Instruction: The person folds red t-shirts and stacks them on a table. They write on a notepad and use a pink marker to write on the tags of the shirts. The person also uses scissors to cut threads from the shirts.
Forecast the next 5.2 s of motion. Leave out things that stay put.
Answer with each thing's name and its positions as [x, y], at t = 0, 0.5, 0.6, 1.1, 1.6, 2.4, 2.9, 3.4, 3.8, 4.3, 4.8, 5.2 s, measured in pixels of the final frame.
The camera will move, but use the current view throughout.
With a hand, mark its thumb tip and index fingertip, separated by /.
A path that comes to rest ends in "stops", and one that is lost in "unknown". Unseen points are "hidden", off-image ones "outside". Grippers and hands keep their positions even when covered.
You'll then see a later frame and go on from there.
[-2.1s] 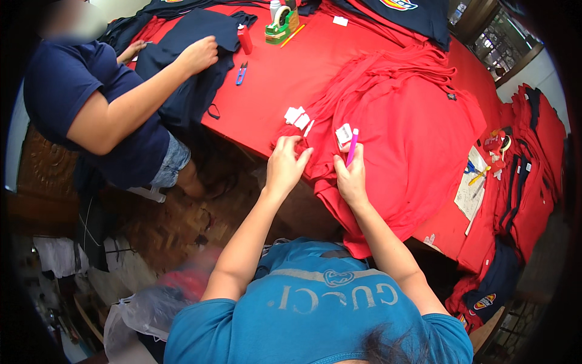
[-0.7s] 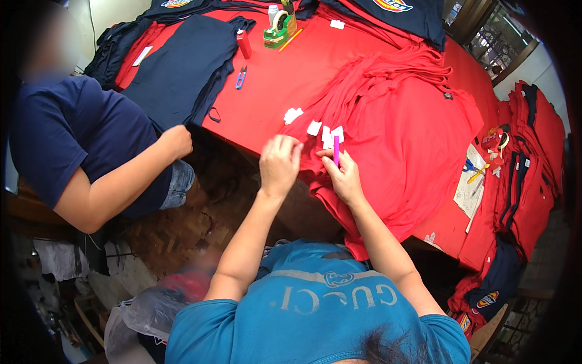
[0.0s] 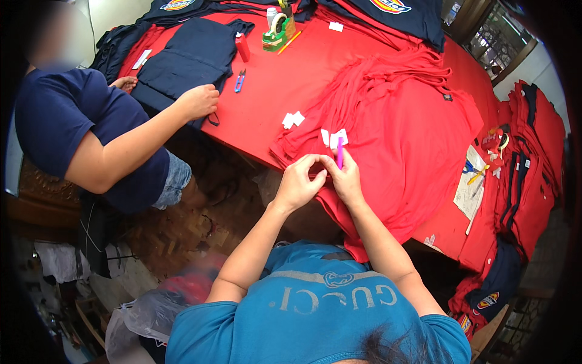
stack of red t-shirts: [400, 148] [399, 146] [399, 146] [399, 147] [400, 147] [395, 145] [396, 146] [400, 146] [404, 141] [402, 143] [405, 143] [411, 141]
pink marker: [340, 153] [341, 151] [344, 151] [336, 153] [333, 155] [337, 145] [344, 147] [355, 146] [343, 157] [347, 168] [359, 156] [397, 165]
left hand: [316, 165]/[315, 157] [316, 161]/[315, 153] [310, 156]/[308, 146] [314, 164]/[311, 154] [298, 153]/[293, 150] [303, 158]/[302, 147] [300, 147]/[295, 144] [284, 140]/[277, 139] [313, 162]/[279, 123] [291, 144]/[276, 132] [290, 142]/[277, 122] [315, 161]/[316, 155]
right hand: [326, 158]/[327, 156] [327, 156]/[329, 156] [330, 155]/[332, 155] [323, 157]/[326, 157] [324, 160]/[323, 157] [322, 153]/[328, 155] [327, 152]/[329, 154] [334, 150]/[340, 155] [345, 142]/[328, 127] [337, 155]/[326, 152] [344, 162]/[347, 171] [384, 170]/[378, 156]

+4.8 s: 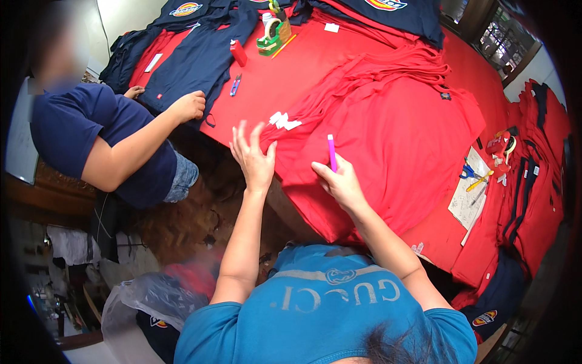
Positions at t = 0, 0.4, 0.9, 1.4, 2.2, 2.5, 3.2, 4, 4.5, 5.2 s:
stack of red t-shirts: [389, 144] [388, 142] [383, 140] [382, 141] [380, 139] [378, 137] [378, 138] [382, 135] stops
pink marker: [333, 157] [368, 166] [313, 175] [305, 159] [308, 149] [304, 152] [319, 145] [316, 159] [306, 164] [306, 160]
left hand: [273, 143]/[258, 125] [292, 161]/[290, 156] [309, 180]/[306, 171] [290, 160]/[288, 156] [276, 145]/[265, 136] [289, 160]/[285, 151] [281, 145]/[277, 143] [276, 139]/[270, 136] [290, 146]/[283, 143] [274, 145]/[265, 140]
right hand: [316, 163]/[321, 171] [355, 172]/[348, 157] [317, 175]/[313, 168] [308, 164]/[299, 150] [307, 158]/[306, 147] [310, 157]/[302, 150] [317, 152]/[307, 139] [313, 169]/[316, 161] [309, 168]/[302, 159] [307, 161]/[299, 140]

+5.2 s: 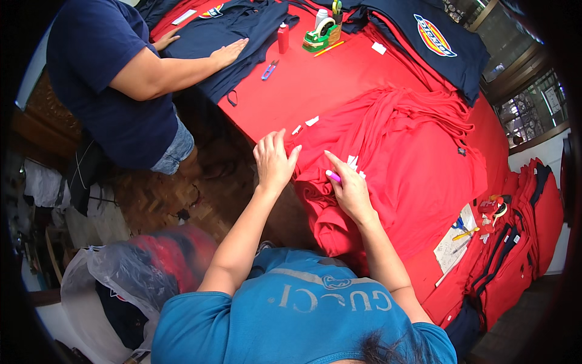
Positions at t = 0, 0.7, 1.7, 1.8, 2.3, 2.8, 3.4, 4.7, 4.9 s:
pink marker: [334, 177] [335, 179] [479, 250] stops
clear ballpoint pen: [461, 246] hidden [470, 247] [474, 258] [453, 298] [439, 285] [440, 291] [454, 294] [459, 274]
white notepad: hidden hidden [446, 274] [446, 274] [446, 274] [431, 257] [437, 259] [431, 262] [433, 264]
left hand: [296, 147]/[289, 139] [309, 163]/[300, 147] [428, 218]/[433, 209] [431, 260]/[432, 253] [434, 284]/[441, 274] [395, 278]/[422, 256] [409, 266]/[428, 241] [400, 267]/[411, 253] [404, 269]/[414, 257]
right hand: [328, 175]/[328, 152] [327, 182]/[329, 161] [456, 249]/[462, 245] [460, 254]/[463, 252] [444, 287]/[446, 285] [425, 276]/[431, 273] [428, 278]/[437, 277] [436, 277]/[421, 270] [450, 254]/[442, 249]

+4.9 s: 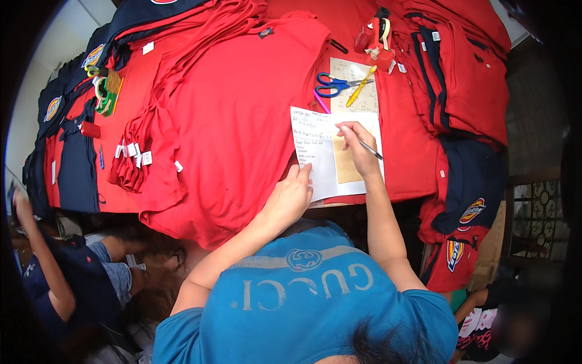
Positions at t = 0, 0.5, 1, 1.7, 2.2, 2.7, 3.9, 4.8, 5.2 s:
clear ballpoint pen: [362, 143] [369, 123] [376, 118] [373, 116] [388, 115] [416, 138] hidden hidden hidden
white notepad: [338, 153] [349, 143] [359, 140] [359, 141] [359, 139] [371, 133] [379, 145] [365, 143] [364, 139]
left hand: [306, 188]/[308, 167] [318, 160]/[322, 137] [322, 158]/[329, 136] [325, 157]/[331, 136] [325, 156]/[332, 133] [363, 147]/[362, 114] [108, 117]/[109, 117] [296, 167]/[308, 146] [356, 181]/[367, 162]
right hand: [349, 125]/[338, 129] [357, 110]/[350, 111] [362, 107]/[357, 113] [360, 107]/[356, 111] [375, 105]/[368, 106] [404, 127]/[392, 142] [386, 168]/[398, 162] [393, 150]/[398, 149] [401, 145]/[400, 149]

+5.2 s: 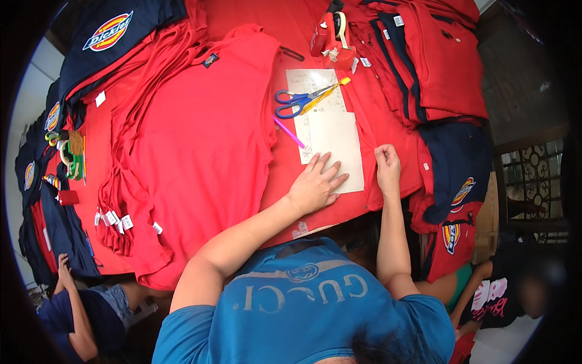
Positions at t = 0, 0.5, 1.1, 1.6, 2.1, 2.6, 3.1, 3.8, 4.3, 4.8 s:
stack of red t-shirts: [198, 157] [198, 157] [198, 157] [198, 157] [197, 164] [191, 165] [188, 179] [192, 177] [208, 168] [154, 201]
pink marker: [289, 133] [289, 133] [280, 120] [318, 104] [303, 119] stops
blue-handled scissors: [299, 102] [299, 102] [307, 113] [328, 142] [323, 146] stops
yellow utility cutter: [325, 96] [325, 96] [331, 81] [320, 93] [320, 117] stops
white notepad: [336, 152] [350, 136] [312, 159] stops
left hand: [336, 196]/[345, 174] [350, 182]/[355, 158] [303, 151]/[294, 141] [315, 135]/[313, 122] [157, 220]/[138, 220] [126, 223]/[111, 212] [150, 234]/[134, 221] [151, 229]/[134, 214] [226, 260]/[219, 244] [97, 297]/[77, 279]
right hand: [377, 148]/[377, 152] [359, 142]/[359, 138] [310, 113]/[316, 103] [325, 125]/[327, 121] [243, 65]/[255, 48] [253, 57]/[274, 35] [127, 155]/[122, 147] [126, 206]/[129, 193] [134, 98]/[159, 51] [141, 29]/[148, 9]

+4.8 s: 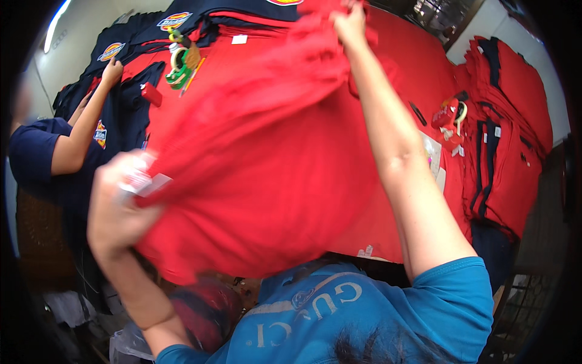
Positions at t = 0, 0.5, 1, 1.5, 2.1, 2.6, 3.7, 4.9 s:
stack of red t-shirts: [268, 159] [304, 105] [315, 127] [312, 131] [317, 140] [317, 140] [317, 140] [312, 156]
pink marker: [420, 170] [420, 170] [420, 170] [420, 170] [420, 170] [422, 176] [419, 155] [419, 155]
blue-handled scissors: [419, 197] [419, 197] [419, 197] [419, 197] [419, 197] [419, 197] [419, 200] [381, 241]
yellow utility cutter: [429, 175] [429, 175] [429, 175] [429, 175] [429, 175] [429, 161] [433, 166] [433, 166]
black thread snips: [417, 114] [417, 110] [417, 107] [430, 138] stops
left hand: [157, 205]/[151, 171] [337, 193]/[344, 173] [347, 186]/[331, 165] [338, 178]/[337, 167] [371, 206]/[372, 181] [375, 215]/[379, 189] [378, 216]/[381, 195] [310, 202]/[298, 195]
right hand: [330, 16]/[341, 4] [401, 43]/[404, 40] [418, 115]/[416, 106] [425, 158]/[427, 150] [435, 189]/[434, 185] [423, 157]/[427, 156] [414, 200]/[424, 186] [381, 240]/[371, 217]

